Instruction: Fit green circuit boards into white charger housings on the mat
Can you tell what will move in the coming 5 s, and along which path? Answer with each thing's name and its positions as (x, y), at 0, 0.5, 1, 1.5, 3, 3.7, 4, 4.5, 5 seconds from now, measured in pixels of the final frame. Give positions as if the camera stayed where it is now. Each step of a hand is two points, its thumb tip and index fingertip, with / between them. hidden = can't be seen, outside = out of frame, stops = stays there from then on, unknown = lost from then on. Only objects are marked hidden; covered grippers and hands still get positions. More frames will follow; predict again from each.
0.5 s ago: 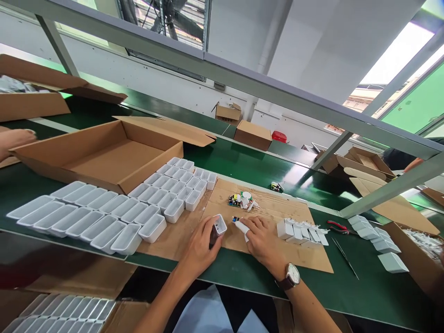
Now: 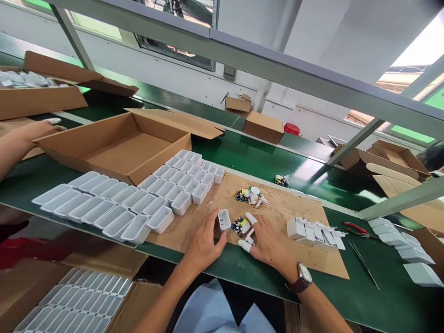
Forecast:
white charger housing: (224, 220) (223, 221) (222, 224) (229, 225) (231, 229) (234, 228) (236, 236) (237, 230) (239, 231)
circuit board with white plug cap: (243, 228) (244, 226) (246, 225) (254, 218) (247, 228) (247, 233) (239, 231) (232, 223) (230, 225)
left hand: (222, 229)/(221, 208) (219, 231)/(219, 209) (226, 229)/(217, 207) (230, 235)/(230, 212) (227, 233)/(236, 214) (228, 233)/(238, 214) (235, 241)/(240, 221) (226, 236)/(226, 219) (229, 236)/(229, 229)
right hand: (244, 240)/(246, 215) (249, 235)/(247, 216) (251, 234)/(250, 213) (259, 226)/(260, 206) (251, 238)/(251, 214) (245, 237)/(248, 213) (251, 236)/(250, 210) (245, 239)/(239, 228) (244, 239)/(235, 230)

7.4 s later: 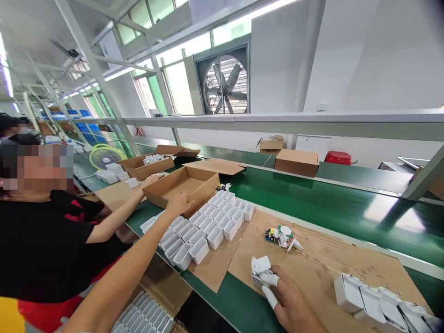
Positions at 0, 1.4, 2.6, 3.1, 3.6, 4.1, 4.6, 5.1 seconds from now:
white charger housing: (262, 278) (259, 277) (257, 275) (261, 275) (261, 278) (258, 277) (251, 275) (254, 276)
circuit board with white plug cap: (261, 267) (260, 267) (258, 266) (261, 265) (261, 267) (259, 266) (252, 265) (255, 265)
empty open cardboard box: (184, 187) (214, 201) hidden (215, 207) (216, 202) (219, 180) (243, 160) (245, 172)
left hand: (196, 199)/(191, 194) (226, 221)/(222, 220) unknown
right hand: (273, 290)/(261, 280) (273, 292)/(262, 284) (258, 302)/(261, 272) (268, 295)/(264, 272) (271, 297)/(264, 270) (269, 303)/(261, 273) (261, 294)/(255, 273) unknown

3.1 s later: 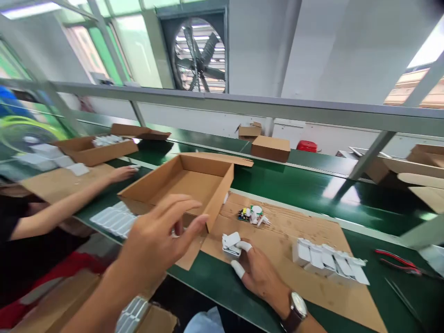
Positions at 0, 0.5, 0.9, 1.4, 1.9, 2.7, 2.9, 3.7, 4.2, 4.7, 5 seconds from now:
empty open cardboard box: (182, 190) (186, 186) (187, 162) (215, 141) (217, 155) (214, 178) (210, 178) (204, 178) (206, 179) (219, 173) (245, 179)
pile of circuit boards with plug caps: (253, 216) (253, 216) (253, 216) (253, 216) (253, 216) (253, 216) (253, 216) (258, 210) (314, 229) (319, 232) (319, 232)
left hand: (200, 222)/(196, 207) (212, 216)/(203, 213) (212, 187)/(198, 184) (232, 167)/(219, 165) (232, 176)/(216, 174) (232, 207)/(220, 201) (225, 210)/(223, 199) (209, 210)/(215, 193) (202, 203)/(212, 197) (218, 196)/(221, 192) (246, 203)/(252, 199)

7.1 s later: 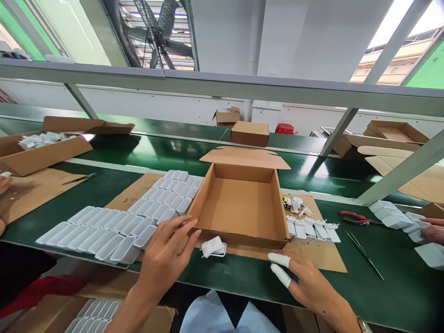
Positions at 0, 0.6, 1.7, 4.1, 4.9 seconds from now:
white charger housing: (216, 251) (216, 250) (228, 268) stops
circuit board with white plug cap: (212, 245) (209, 248) (225, 258) stops
empty open cardboard box: (241, 205) (239, 206) (248, 194) (209, 133) (204, 138)
bunch of white charger housings: (173, 180) (173, 180) (173, 180) (161, 172) (229, 212)
left hand: (196, 230)/(200, 222) (209, 261)/(205, 242) (191, 248)/(193, 231) (160, 178)/(173, 162) (232, 224)/(242, 203)
right hand: (280, 267)/(268, 257) (279, 248)/(271, 233) (290, 230)/(283, 222) (240, 155)/(241, 150) (225, 150)/(227, 145)

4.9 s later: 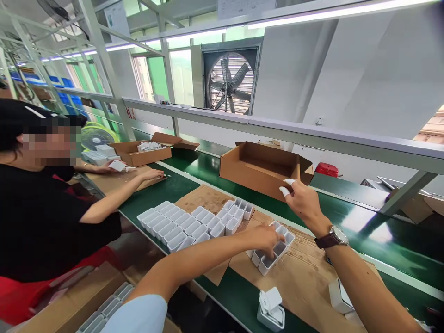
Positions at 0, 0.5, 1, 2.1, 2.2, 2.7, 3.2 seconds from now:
empty open cardboard box: (264, 171) (258, 169) (254, 173) (249, 172) (249, 172) (231, 177) (224, 184)
bunch of white charger housings: (240, 208) (247, 211) (254, 213) (259, 217) stops
bunch of white charger housings: (225, 224) (225, 224) (225, 224) (225, 224) (224, 227) (230, 231) (226, 234)
right hand: (284, 187)/(284, 182) (281, 189)/(280, 184) (280, 194)/(279, 187) (268, 194)/(267, 189) (268, 194)/(267, 190) (248, 200)/(246, 198) (234, 214)/(232, 212)

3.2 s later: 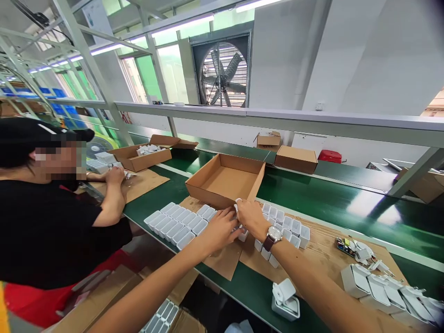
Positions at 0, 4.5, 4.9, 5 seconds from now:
left hand: (241, 229)/(239, 224) (226, 243)/(234, 219) (230, 240)/(235, 227) (231, 238)/(235, 226)

